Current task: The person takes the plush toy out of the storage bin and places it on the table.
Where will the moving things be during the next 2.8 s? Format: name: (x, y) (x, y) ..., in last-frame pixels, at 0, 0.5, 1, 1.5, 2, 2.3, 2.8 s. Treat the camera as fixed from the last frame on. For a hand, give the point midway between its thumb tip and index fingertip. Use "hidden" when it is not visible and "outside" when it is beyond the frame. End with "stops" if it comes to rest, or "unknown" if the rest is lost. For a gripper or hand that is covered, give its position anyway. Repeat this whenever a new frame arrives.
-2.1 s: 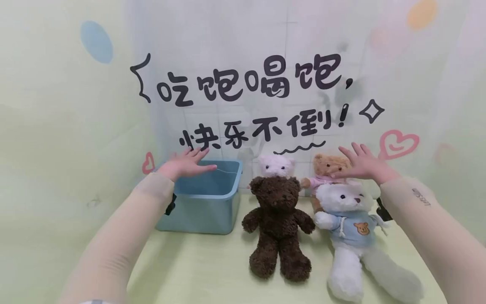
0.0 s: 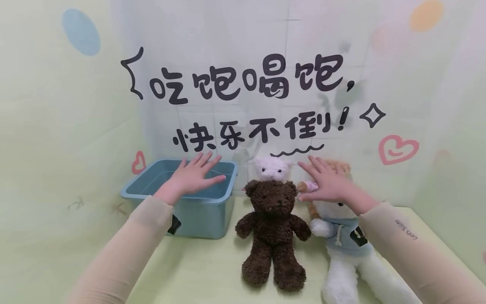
dark brown teddy bear: (273, 230) (273, 230) (273, 230) (270, 229) (271, 209) (270, 184) (252, 145)
blue plastic storage bin: (185, 202) (185, 202) (185, 202) (171, 197) (170, 196) (169, 198) (164, 199)
left hand: (215, 167) (221, 197) (217, 206) stops

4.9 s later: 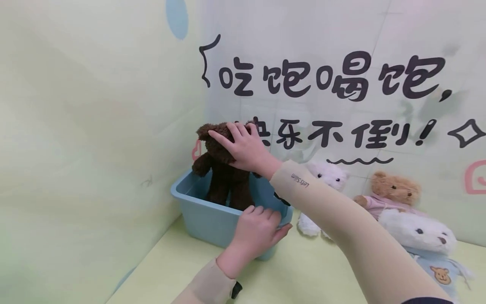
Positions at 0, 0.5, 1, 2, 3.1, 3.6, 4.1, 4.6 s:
dark brown teddy bear: (228, 167) (218, 178) (222, 185) (229, 187) (223, 182) stops
right hand: (210, 148) (204, 166) (212, 178) (221, 178) (226, 160) (292, 141) (357, 174) (394, 207)

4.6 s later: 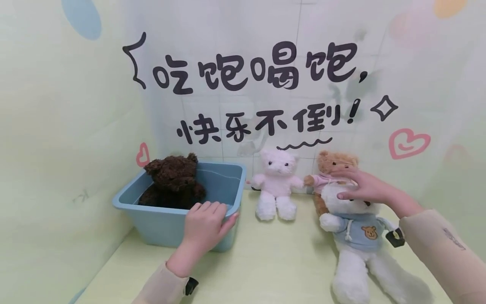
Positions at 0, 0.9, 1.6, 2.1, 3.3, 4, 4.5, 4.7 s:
white teddy bear in blue hoodie: (360, 234) (361, 241) (361, 244) (359, 242) (368, 245) (367, 248) (365, 245) (365, 243)
right hand: (327, 185) (340, 212) (336, 216) (334, 214) (349, 206) (350, 213) (344, 210) (346, 203)

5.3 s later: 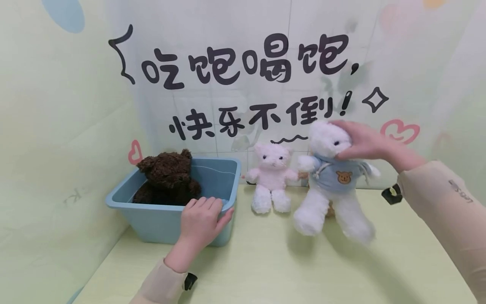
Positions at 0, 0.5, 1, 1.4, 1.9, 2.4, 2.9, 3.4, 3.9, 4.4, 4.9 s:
white teddy bear in blue hoodie: (334, 178) (293, 143) (236, 123) (196, 121) (203, 153) (208, 173) (210, 178) (209, 181) (206, 190) stops
right hand: (325, 140) (282, 101) (231, 81) (198, 79) (193, 119) (197, 146) (197, 152) (191, 158) (193, 177) (201, 166) (252, 138)

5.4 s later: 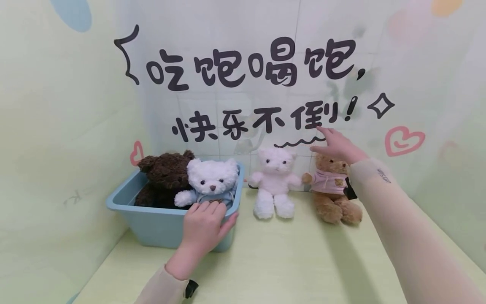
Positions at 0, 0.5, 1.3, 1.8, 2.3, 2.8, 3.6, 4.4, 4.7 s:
tan teddy bear in pink hoodie: (333, 183) (333, 183) (333, 183) (333, 187) (338, 198) (339, 200) (340, 203) (330, 167) (314, 147)
right hand: (306, 137) (326, 149) (333, 153) (327, 160) (325, 173) (327, 178) (321, 179) (317, 134) (303, 113)

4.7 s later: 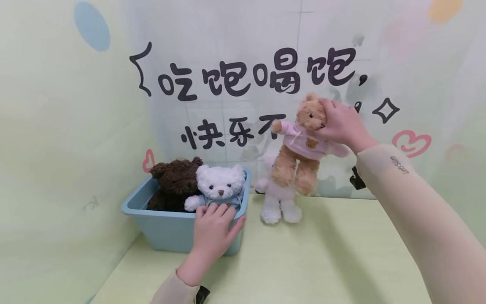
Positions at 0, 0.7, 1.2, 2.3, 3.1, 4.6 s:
tan teddy bear in pink hoodie: (305, 144) (255, 127) (188, 142) (171, 197) (165, 200) (169, 194)
right hand: (306, 118) (256, 101) (190, 118) (164, 182) (158, 190) (250, 150)

